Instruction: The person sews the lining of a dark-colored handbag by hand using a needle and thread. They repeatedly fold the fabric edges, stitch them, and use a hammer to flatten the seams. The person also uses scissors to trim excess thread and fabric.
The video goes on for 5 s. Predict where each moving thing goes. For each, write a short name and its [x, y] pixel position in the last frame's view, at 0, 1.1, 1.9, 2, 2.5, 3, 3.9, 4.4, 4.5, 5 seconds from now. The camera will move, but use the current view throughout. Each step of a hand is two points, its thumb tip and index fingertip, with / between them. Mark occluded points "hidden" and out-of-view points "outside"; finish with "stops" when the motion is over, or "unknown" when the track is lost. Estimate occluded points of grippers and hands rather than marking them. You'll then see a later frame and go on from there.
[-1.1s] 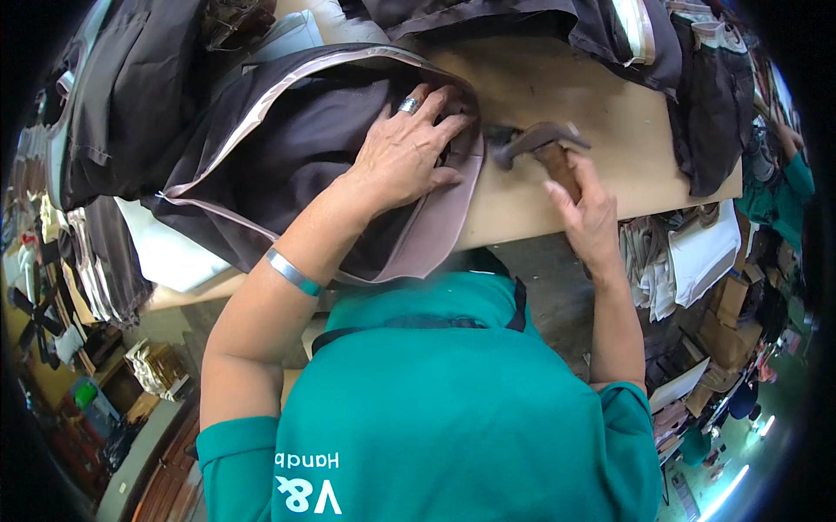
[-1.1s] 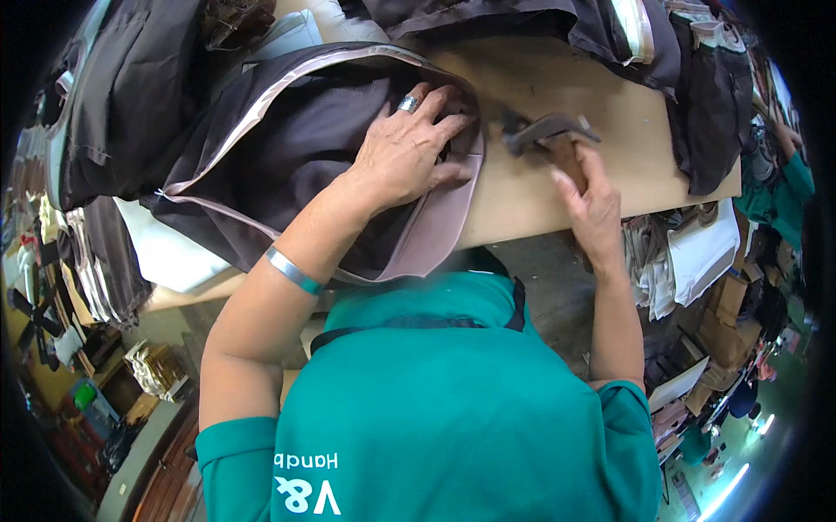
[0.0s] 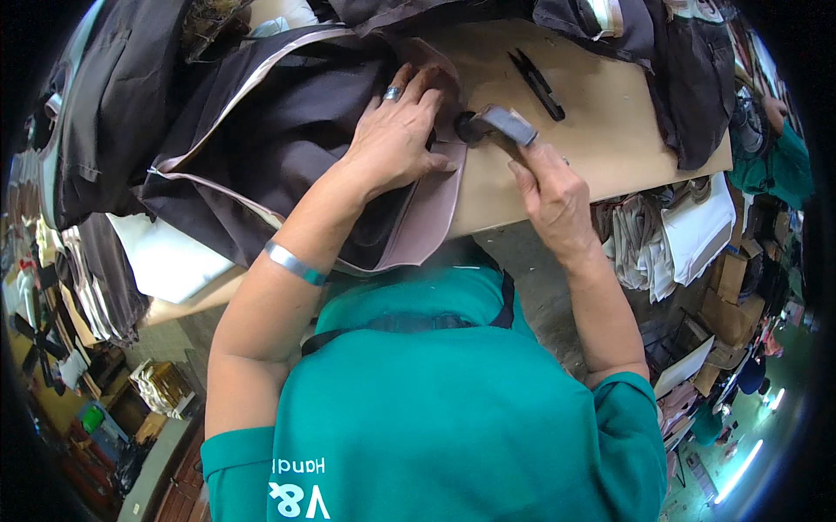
dark bag lining with pink trim: [300, 146] [301, 147] [305, 147] [302, 145] [303, 161] [216, 191] [207, 210] [218, 206] [221, 210] [248, 209]
wooden-handled hammer: [520, 146] [501, 208] [485, 165] [507, 142] [518, 151] [530, 161] stops
left hand: [443, 155]/[441, 95] [437, 155]/[436, 127] [420, 121]/[429, 96] [413, 123]/[420, 101] [372, 276]/[362, 254] [288, 231]/[287, 217] [268, 273]/[255, 253] [277, 283]/[269, 281] [282, 292]/[272, 278] [198, 171]/[191, 171]
right hand: [519, 167]/[517, 136] [508, 221]/[495, 176] [494, 182]/[480, 138] [509, 163]/[509, 124] [479, 169]/[474, 131] [313, 223]/[313, 207] [292, 248]/[294, 243] [311, 258]/[296, 251] [317, 260]/[297, 257] [331, 235]/[315, 232]

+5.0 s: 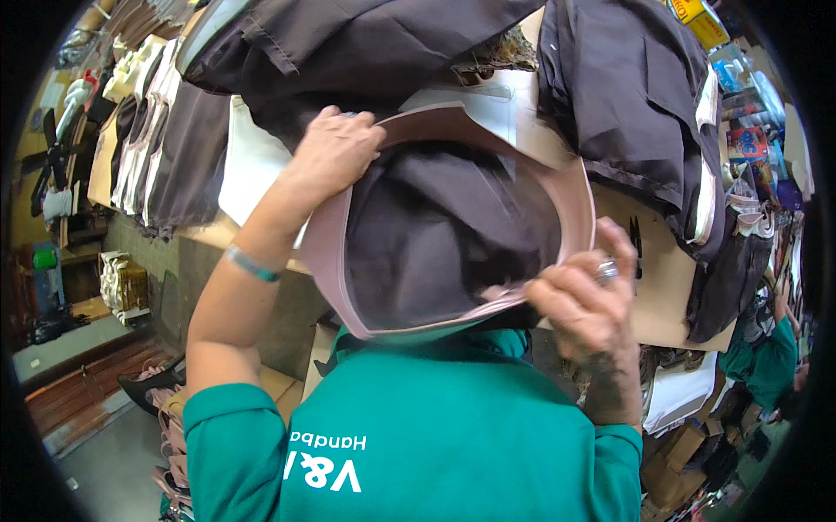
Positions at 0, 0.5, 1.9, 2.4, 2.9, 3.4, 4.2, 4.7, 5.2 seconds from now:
dark bag lining with pink trim: [444, 228] [344, 237] [450, 254] [459, 247] [461, 252] [516, 277] [395, 302] [372, 270] [439, 266]
black thread snips: [636, 245] [636, 245] [634, 238] [609, 245] [597, 232] [729, 326] [664, 345] [506, 203] [577, 256]
white bag panel: [264, 170] [264, 170] [264, 170] [264, 170] [264, 170] [264, 170] [264, 170] [391, 173] [477, 177]
left hand: [376, 151]/[369, 145] [278, 242]/[280, 167] [500, 230]/[483, 204] [542, 236]/[526, 215] [542, 226]/[527, 222] [424, 236]/[450, 189] [324, 407]/[275, 352] [336, 281]/[315, 245] [432, 258]/[436, 224]
right hand: [539, 297]/[534, 290] [413, 381]/[404, 207] [631, 243]/[639, 231] [582, 237]/[583, 215] [569, 223]/[554, 221] [710, 344]/[711, 311] [636, 387]/[602, 332] [490, 213]/[499, 183] [566, 249]/[544, 233]

